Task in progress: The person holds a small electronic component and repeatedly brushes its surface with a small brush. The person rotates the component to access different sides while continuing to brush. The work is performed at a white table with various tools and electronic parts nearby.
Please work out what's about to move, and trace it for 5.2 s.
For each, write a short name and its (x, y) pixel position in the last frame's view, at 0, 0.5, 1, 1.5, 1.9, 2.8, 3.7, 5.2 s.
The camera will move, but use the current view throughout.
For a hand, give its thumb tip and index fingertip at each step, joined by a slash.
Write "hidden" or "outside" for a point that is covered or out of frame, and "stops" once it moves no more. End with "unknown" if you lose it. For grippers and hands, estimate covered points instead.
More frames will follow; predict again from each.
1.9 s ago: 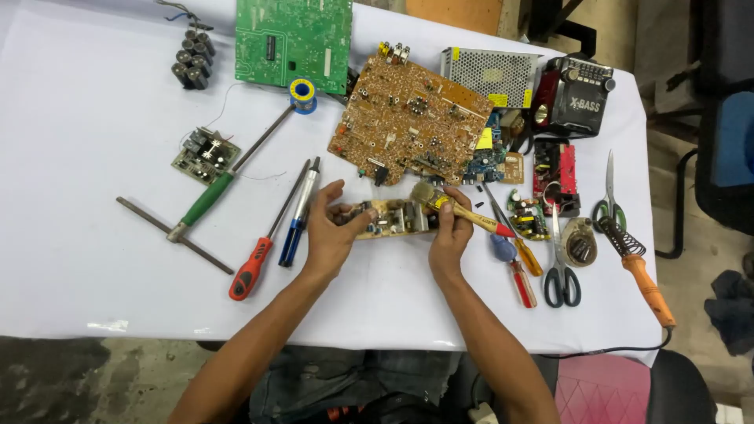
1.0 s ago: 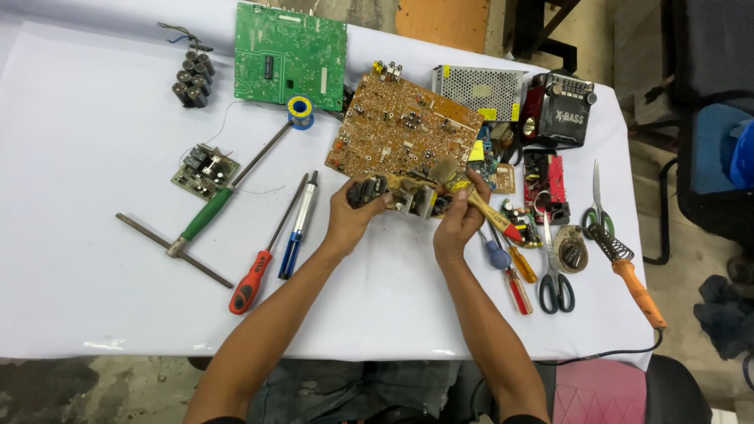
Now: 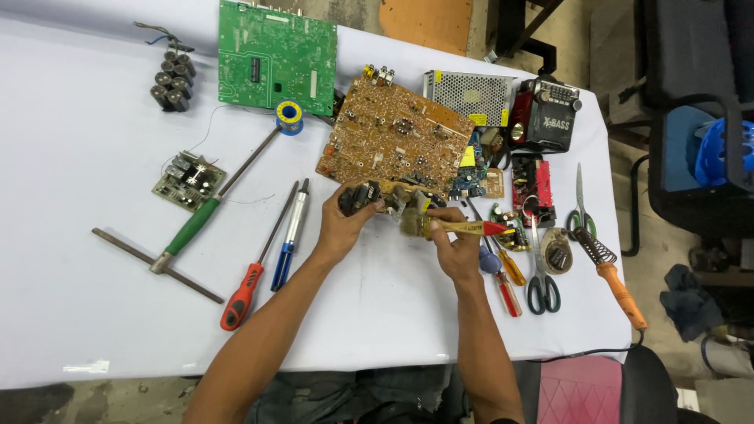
wooden paintbrush with red tip: (454, 227) (456, 225) (419, 220) (425, 225) (413, 232) (425, 228) (408, 241) (411, 239)
left hand: (380, 203)/(372, 186) (385, 204)/(370, 179) (372, 188)/(369, 176) (369, 184)/(370, 173) (373, 188)/(371, 176) (383, 199)/(371, 178) (345, 181)/(366, 170) (381, 197)/(370, 171)
right hand: (430, 219)/(428, 213) (434, 219)/(432, 211) (400, 212)/(403, 198) (415, 217)/(416, 197) (396, 222)/(402, 206) (410, 221)/(411, 206) (394, 233)/(392, 223) (395, 227)/(396, 215)

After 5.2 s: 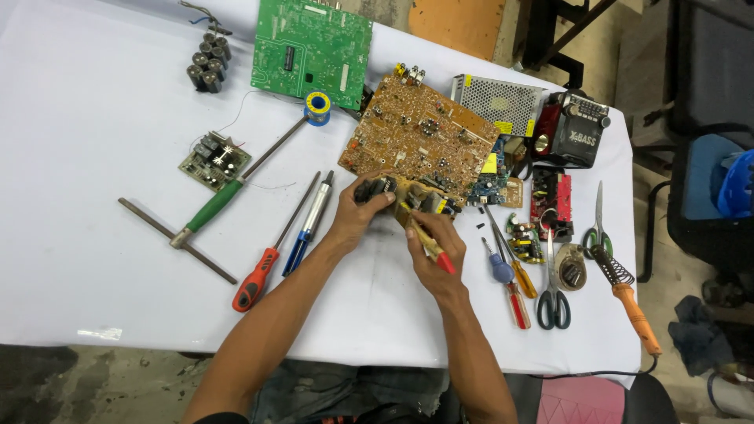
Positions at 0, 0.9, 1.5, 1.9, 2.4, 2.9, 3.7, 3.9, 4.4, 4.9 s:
wooden paintbrush with red tip: (425, 239) (499, 231) (488, 230) (497, 227) (475, 241) (546, 415) (579, 409) (587, 407) (529, 255) (488, 202)
right hand: (411, 226)/(413, 214) (490, 223)/(487, 215) (478, 225)/(474, 221) (485, 218)/(481, 214) (461, 238)/(454, 237) (527, 406)/outside (508, 395)/outside (513, 398)/(497, 423) (519, 246)/(514, 236) (475, 198)/(480, 190)

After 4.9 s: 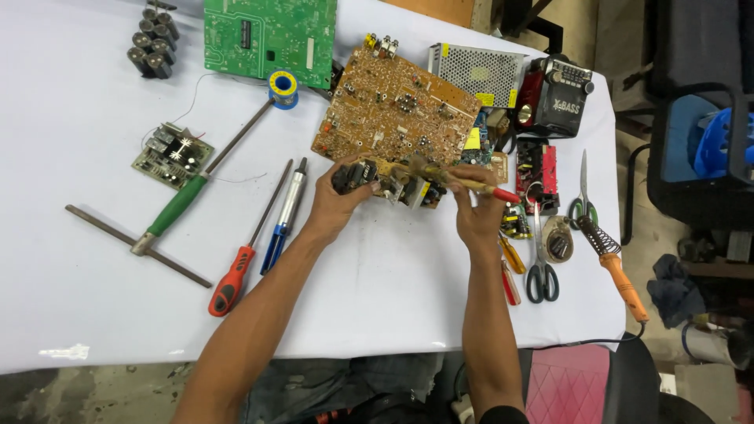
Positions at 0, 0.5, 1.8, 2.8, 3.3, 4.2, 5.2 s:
wooden paintbrush with red tip: (465, 183) (482, 189) (472, 201) (468, 210) (451, 215) (404, 223) (379, 222)
left hand: (382, 185)/(367, 153) (379, 187)/(368, 156) (377, 186)/(362, 154) (377, 184)/(358, 153) (374, 184)/(362, 153) (357, 170)/(359, 150) (337, 160)/(359, 149)
right hand: (452, 179)/(457, 171) (476, 185)/(477, 182) (456, 190)/(451, 188) (458, 201)/(452, 207) (442, 204)/(436, 196) (393, 212)/(391, 201) (373, 222)/(368, 206)

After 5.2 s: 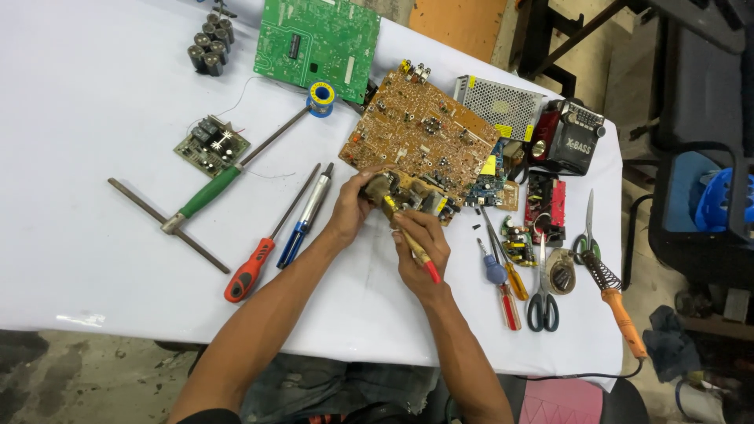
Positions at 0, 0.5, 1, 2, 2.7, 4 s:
small circuit board with heat sinks: (410, 197) (403, 193) (403, 195) (405, 195) (392, 185) (410, 201)
wooden paintbrush with red tip: (405, 230) (434, 228) (440, 227) (432, 240) (458, 244) (488, 238)
left hand: (369, 168)/(389, 161) (395, 182)/(395, 164) (391, 181)/(394, 164) (387, 200)/(385, 169) (379, 195)/(369, 155) (392, 208)/(386, 175)
right hand: (399, 229)/(397, 214) (429, 219)/(426, 208) (434, 223)/(438, 213) (425, 230)/(425, 225) (451, 237)/(447, 232) (485, 227)/(480, 230)

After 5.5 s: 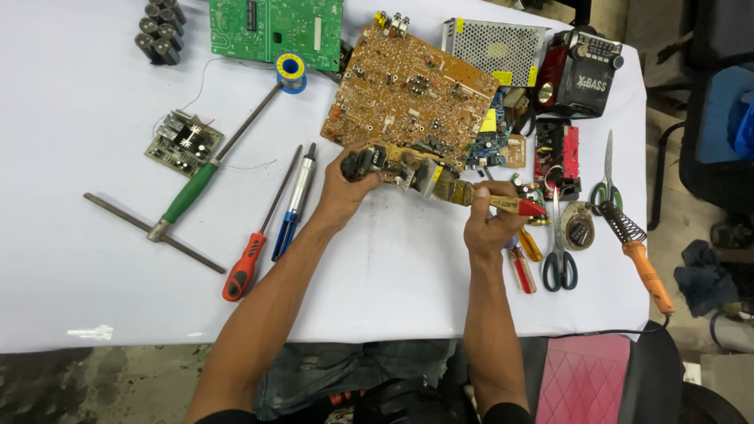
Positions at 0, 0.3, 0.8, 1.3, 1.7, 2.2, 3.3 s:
wooden paintbrush with red tip: (495, 200) (497, 198) (496, 188) (475, 160) (475, 165) (417, 143) (509, 180)
right hand: (483, 187)/(477, 189) (495, 188)/(490, 184) (491, 181)/(493, 173) (465, 159)/(466, 155) (465, 162)/(465, 157) (411, 148)/(410, 142) (506, 177)/(506, 173)

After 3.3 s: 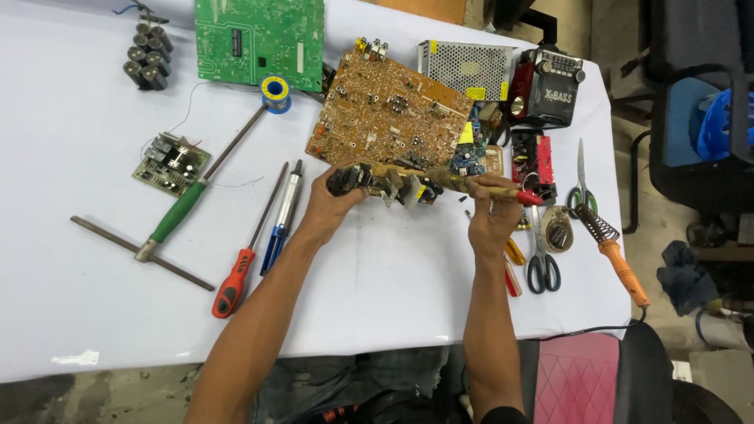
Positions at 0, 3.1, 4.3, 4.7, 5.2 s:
wooden paintbrush with red tip: (485, 188) (433, 402) (474, 186) (484, 189) (486, 203)
right hand: (482, 186)/(482, 182) (430, 415)/outside (473, 182)/(469, 176) (478, 182)/(478, 177) (483, 189)/(478, 191)

